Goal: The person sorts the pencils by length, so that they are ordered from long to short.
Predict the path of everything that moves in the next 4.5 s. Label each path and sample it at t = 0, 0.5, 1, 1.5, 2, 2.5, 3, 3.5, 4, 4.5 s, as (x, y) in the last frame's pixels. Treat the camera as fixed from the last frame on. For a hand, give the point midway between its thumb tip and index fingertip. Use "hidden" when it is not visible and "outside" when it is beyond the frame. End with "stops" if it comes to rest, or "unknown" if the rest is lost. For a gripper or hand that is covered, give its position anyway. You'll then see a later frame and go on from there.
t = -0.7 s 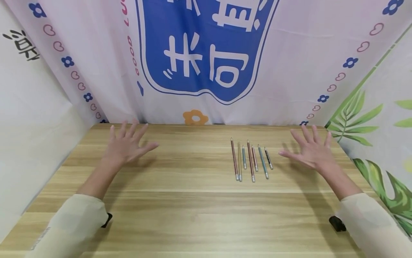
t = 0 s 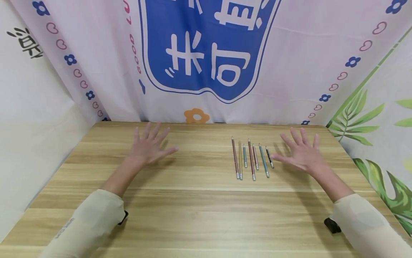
long red striped pencil: (235, 158) (235, 158) (235, 158) (235, 158) (235, 158) (235, 158) (235, 158) (235, 157) (229, 156) (214, 156)
left hand: (167, 137) (178, 141) (191, 145) (204, 149) (214, 150) (220, 150) (227, 150) (228, 152) (224, 152) (211, 152)
right hand: (271, 144) (266, 146) (260, 147) (260, 148) (258, 151) (256, 153) (254, 156) (251, 159) (248, 164) (246, 163)

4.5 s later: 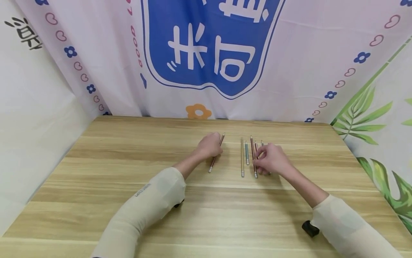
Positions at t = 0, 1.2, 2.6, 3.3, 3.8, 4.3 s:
long red striped pencil: (216, 153) (188, 152) (167, 148) (152, 146) (141, 146) (133, 149)
long red striped pencil: (254, 157) (253, 157) (254, 147) (253, 144) (247, 146) (242, 147)
left hand: (213, 149) (185, 150) (165, 143) (151, 142) (140, 141) (131, 144)
right hand: (248, 161) (249, 172) (250, 162) (248, 160) (244, 160) (241, 161)

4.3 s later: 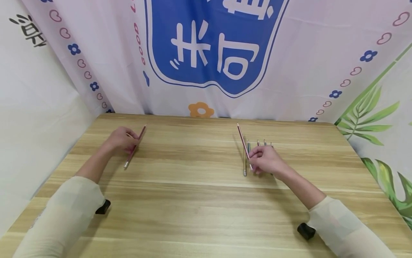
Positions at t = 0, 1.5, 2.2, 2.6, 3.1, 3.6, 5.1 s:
long red striped pencil: (245, 146) (237, 149) (227, 146) (220, 147) (213, 147) (206, 145) (185, 147)
left hand: (134, 142) (128, 148) (130, 146) stops
right hand: (243, 160) (235, 158) (225, 157) (217, 158) (211, 157) (203, 156) (182, 157)

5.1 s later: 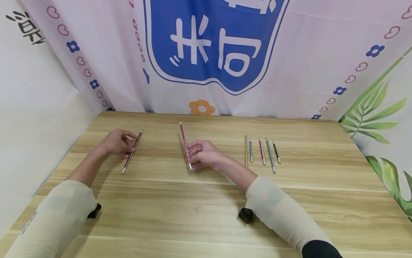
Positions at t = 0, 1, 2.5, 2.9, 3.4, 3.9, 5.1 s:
long red striped pencil: (185, 145) (176, 146) (167, 148) (164, 149) (160, 149) (156, 150) (147, 150)
right hand: (182, 155) (172, 153) (161, 153) (158, 153) (155, 151) (151, 149) (140, 154)

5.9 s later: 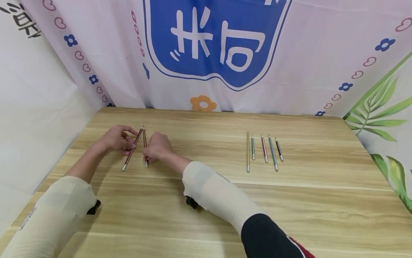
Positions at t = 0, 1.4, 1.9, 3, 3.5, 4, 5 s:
left hand: (131, 141) (131, 140) (131, 141) (132, 141) (134, 137) (156, 133) (194, 138)
right hand: (143, 154) (137, 152) (139, 152) (161, 150) (176, 149) (189, 147) (210, 146)

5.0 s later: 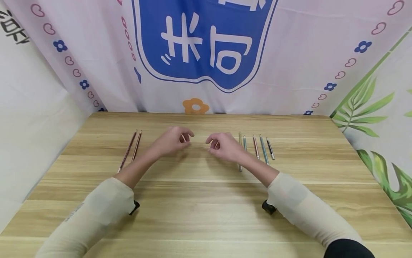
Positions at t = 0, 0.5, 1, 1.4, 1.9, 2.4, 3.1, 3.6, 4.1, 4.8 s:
yellow pencil: (240, 150) (240, 150) (240, 150) (240, 150) (240, 150) (238, 150) (228, 150) (223, 150) (219, 151) (216, 150)
left hand: (187, 140) (203, 141) (213, 144) (222, 147) (231, 144) (234, 145) (225, 146) (225, 146) stops
right hand: (202, 147) (214, 148) (225, 147) (233, 145) (242, 143) (252, 142) (258, 143) stops

